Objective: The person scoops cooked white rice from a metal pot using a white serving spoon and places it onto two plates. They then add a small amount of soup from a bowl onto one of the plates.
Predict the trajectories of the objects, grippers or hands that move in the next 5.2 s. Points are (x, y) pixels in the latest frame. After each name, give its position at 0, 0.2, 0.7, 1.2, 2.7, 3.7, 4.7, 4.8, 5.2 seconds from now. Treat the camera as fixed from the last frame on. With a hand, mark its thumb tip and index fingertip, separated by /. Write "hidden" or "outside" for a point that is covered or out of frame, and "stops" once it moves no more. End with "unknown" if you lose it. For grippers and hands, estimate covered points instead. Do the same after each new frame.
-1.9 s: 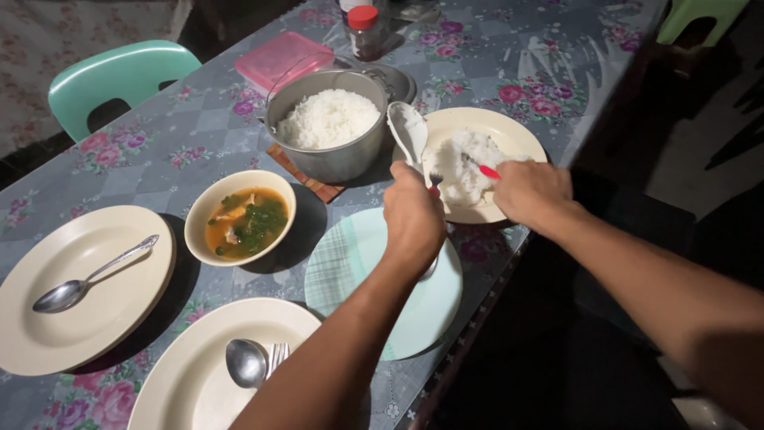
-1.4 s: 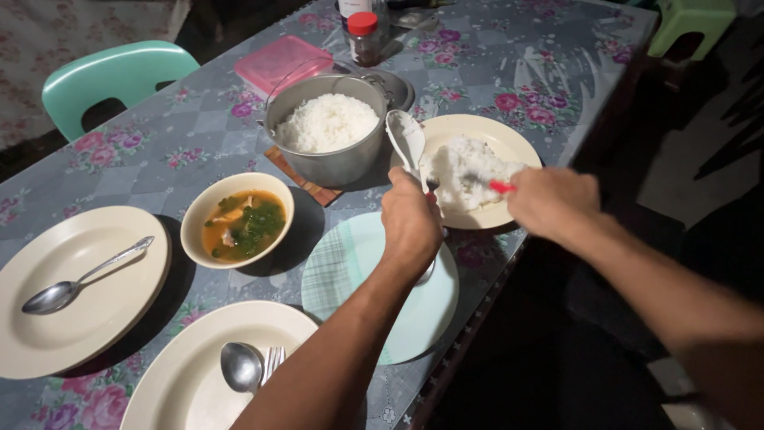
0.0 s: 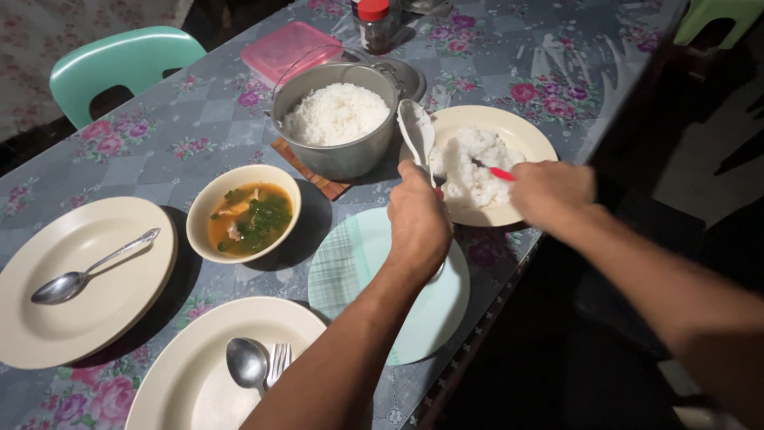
white plastic rice paddle: (418, 139) (414, 136) (413, 131) (437, 120) (411, 138) (284, 193) (270, 211) (274, 207) (269, 193)
cream plate: (224, 375) (224, 375) (224, 375) (224, 375) (224, 375) (224, 375) (224, 375) (252, 410) (237, 409)
metal spoon and fork pair: (260, 367) (260, 367) (260, 367) (260, 367) (260, 367) (265, 393) (184, 427) (185, 424) outside
slim red-handled utensil: (499, 173) (514, 157) (465, 184) (524, 176) stops
thick red-handled utensil: (439, 183) (435, 182) hidden hidden hidden (503, 194) stops
left hand: (424, 191)/(423, 181) (416, 182)/(421, 183) (401, 168)/(429, 188) (449, 192)/(437, 169) (417, 165)/(418, 183) (297, 391)/(249, 369) outside outside outside/(196, 424)
right hand: (516, 186)/(521, 187) (529, 176)/(536, 185) (482, 192)/(486, 195) (550, 195)/(547, 190) (434, 163)/(423, 185) (295, 218)/(298, 232) (285, 235)/(287, 251) (288, 233)/(290, 248) (286, 219)/(289, 236)

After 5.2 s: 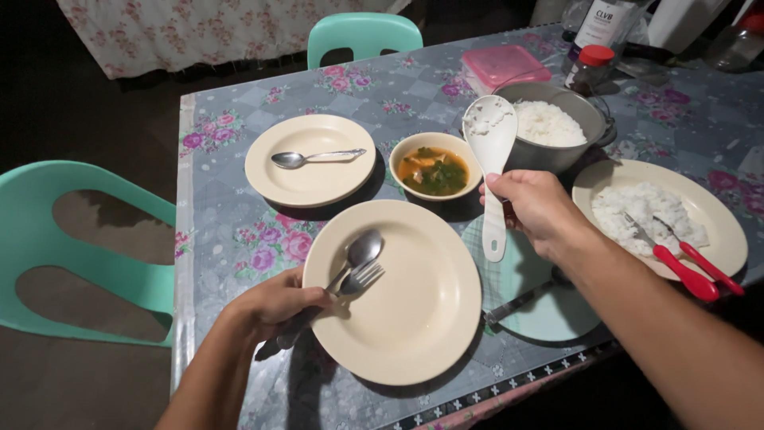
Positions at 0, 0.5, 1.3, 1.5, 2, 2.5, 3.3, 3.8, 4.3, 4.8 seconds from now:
white plastic rice paddle: (491, 153) (537, 129) (537, 106) (528, 121) (532, 116) (537, 110) (542, 134) (555, 124) (545, 135) (544, 137)
cream plate: (392, 290) (412, 183) (449, 140) (447, 138) (446, 139) (448, 139) (449, 138) (447, 140) (447, 135) (444, 132)
metal spoon and fork pair: (344, 278) (355, 199) (400, 156) (400, 153) (400, 153) (401, 151) (401, 153) (402, 154) (401, 148) (400, 147)
left hand: (329, 299)/(340, 292) (354, 208)/(361, 207) (403, 162)/(408, 169) (402, 161)/(406, 164) (400, 161)/(405, 166) (403, 159)/(407, 165) (403, 159)/(406, 162) (402, 158)/(403, 163) (403, 153)/(405, 158) (402, 150)/(405, 153)
right hand: (491, 177)/(483, 192) (537, 153)/(535, 167) (562, 107)/(557, 111) (564, 126)/(543, 123) (554, 124)/(550, 122) (568, 125)/(559, 120) (559, 135)/(554, 134) (573, 137)/(568, 137) (550, 142)/(564, 152) (561, 129)/(561, 137)

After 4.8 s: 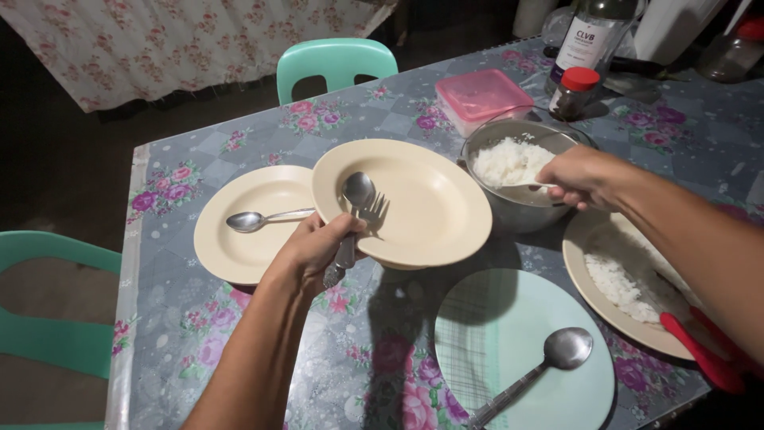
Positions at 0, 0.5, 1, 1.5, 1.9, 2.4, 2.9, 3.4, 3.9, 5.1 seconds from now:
white plastic rice paddle: (523, 185) (446, 188) (441, 147) (567, 156) (558, 161) (536, 153) (506, 174) (515, 174) (536, 154) (501, 161)
metal spoon and fork pair: (356, 217) (356, 222) (353, 233) (358, 226) (358, 224) (356, 217) (356, 217) (359, 218) (354, 218) (353, 215)
left hand: (359, 221)/(363, 221) (359, 228)/(363, 225) (358, 241)/(360, 234) (361, 233)/(364, 230) (360, 231)/(362, 228) (359, 224)/(364, 219) (359, 223)/(363, 220) (362, 224)/(365, 223) (357, 224)/(359, 224) (357, 220)/(360, 219)
right hand: (541, 177)/(541, 186) (475, 187)/(461, 176) (478, 171)/(465, 151) (605, 170)/(598, 173) (567, 186)/(584, 174) (565, 168)/(564, 170) (526, 180)/(518, 178) (526, 192)/(528, 176) (564, 174)/(551, 159) (533, 171)/(523, 167)

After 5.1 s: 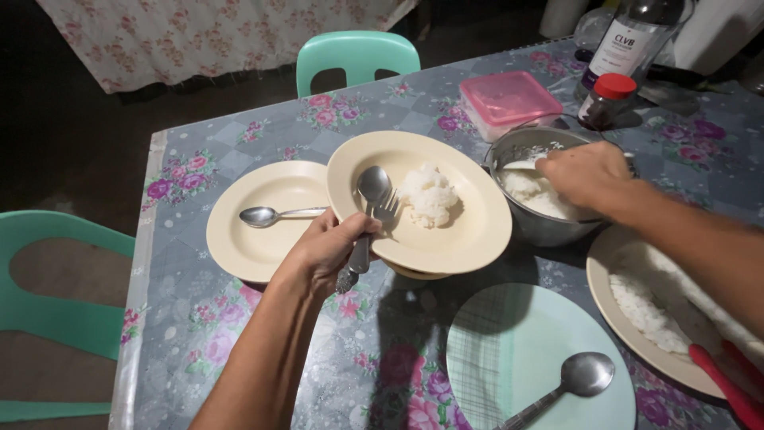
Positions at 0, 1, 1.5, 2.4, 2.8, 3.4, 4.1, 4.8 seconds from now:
white plastic rice paddle: (525, 166) (549, 168) (531, 181) (498, 155) (434, 151) (541, 145) (521, 168) (521, 165)
cream plate: (419, 202) (418, 203) (418, 202) (414, 197) (405, 187) (404, 201) (416, 203) (416, 202)
metal spoon and fork pair: (369, 215) (369, 214) (371, 213) (369, 214) (363, 210) (353, 220) (366, 219) (367, 217)
right hand: (558, 178)/(548, 174) (568, 187)/(555, 169) (547, 192)/(548, 200) (522, 174)/(508, 156) (495, 189)/(461, 150) (562, 179)/(557, 146) (568, 188)/(527, 168) (562, 176)/(527, 160)

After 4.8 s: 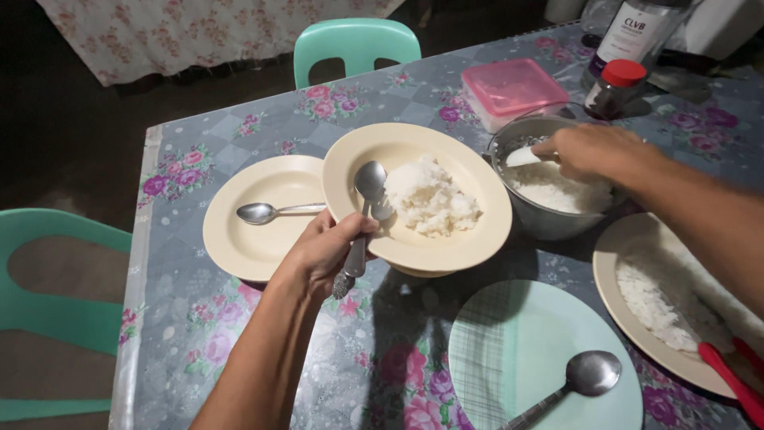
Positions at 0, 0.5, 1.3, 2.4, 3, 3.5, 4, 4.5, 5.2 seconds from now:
white plastic rice paddle: (525, 156) (522, 176) (523, 174) (547, 157) (527, 182) (528, 185) (546, 175) (443, 151) (406, 175)
cream plate: (417, 197) (417, 198) (419, 196) (415, 194) (416, 195) (414, 189) (411, 186) (402, 183) (393, 172)
metal spoon and fork pair: (365, 213) (365, 214) (367, 213) (364, 212) (365, 210) (367, 206) (366, 207) (357, 205) (344, 203)
left hand: (370, 221)/(370, 219) (371, 222)/(371, 217) (371, 222)/(375, 219) (371, 219)/(373, 219) (371, 219)/(373, 216) (373, 213)/(377, 208) (371, 211)/(371, 207) (363, 211)/(366, 204) (355, 205)/(356, 199)
right hand: (569, 167)/(532, 151) (528, 193)/(531, 180) (522, 191)/(522, 168) (562, 181)/(564, 159) (544, 178)/(544, 191) (541, 178)/(539, 181) (567, 171)/(563, 175) (492, 191)/(462, 144) (461, 206)/(421, 174)

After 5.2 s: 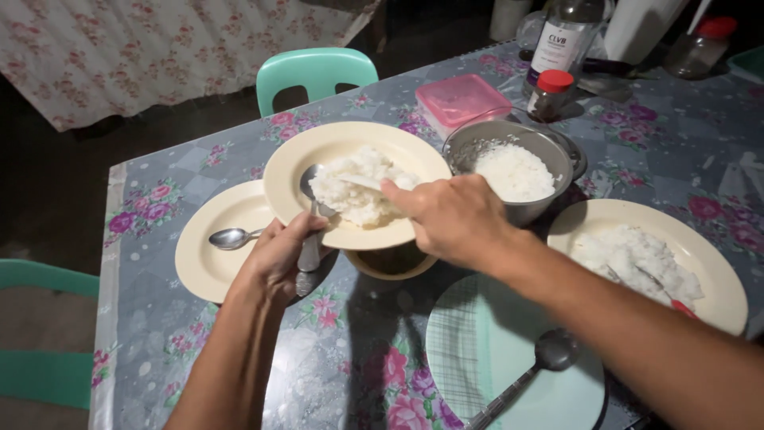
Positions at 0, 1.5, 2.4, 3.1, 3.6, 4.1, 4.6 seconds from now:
white plastic rice paddle: (368, 184) (525, 183) (506, 193) (506, 168) (490, 173) (484, 150) (484, 183)
cream plate: (357, 185) (375, 195) (375, 192) stops
metal spoon and fork pair: (314, 217) (330, 222) stops
left hand: (324, 218)/(325, 213) (335, 222)/(340, 222) (340, 221)/(342, 216) stops
right hand: (420, 207)/(381, 183) (539, 175)/(530, 169) (513, 185)/(511, 194) (523, 165)/(520, 178) (507, 181)/(506, 195) (507, 143)/(524, 145) (497, 185)/(515, 188)

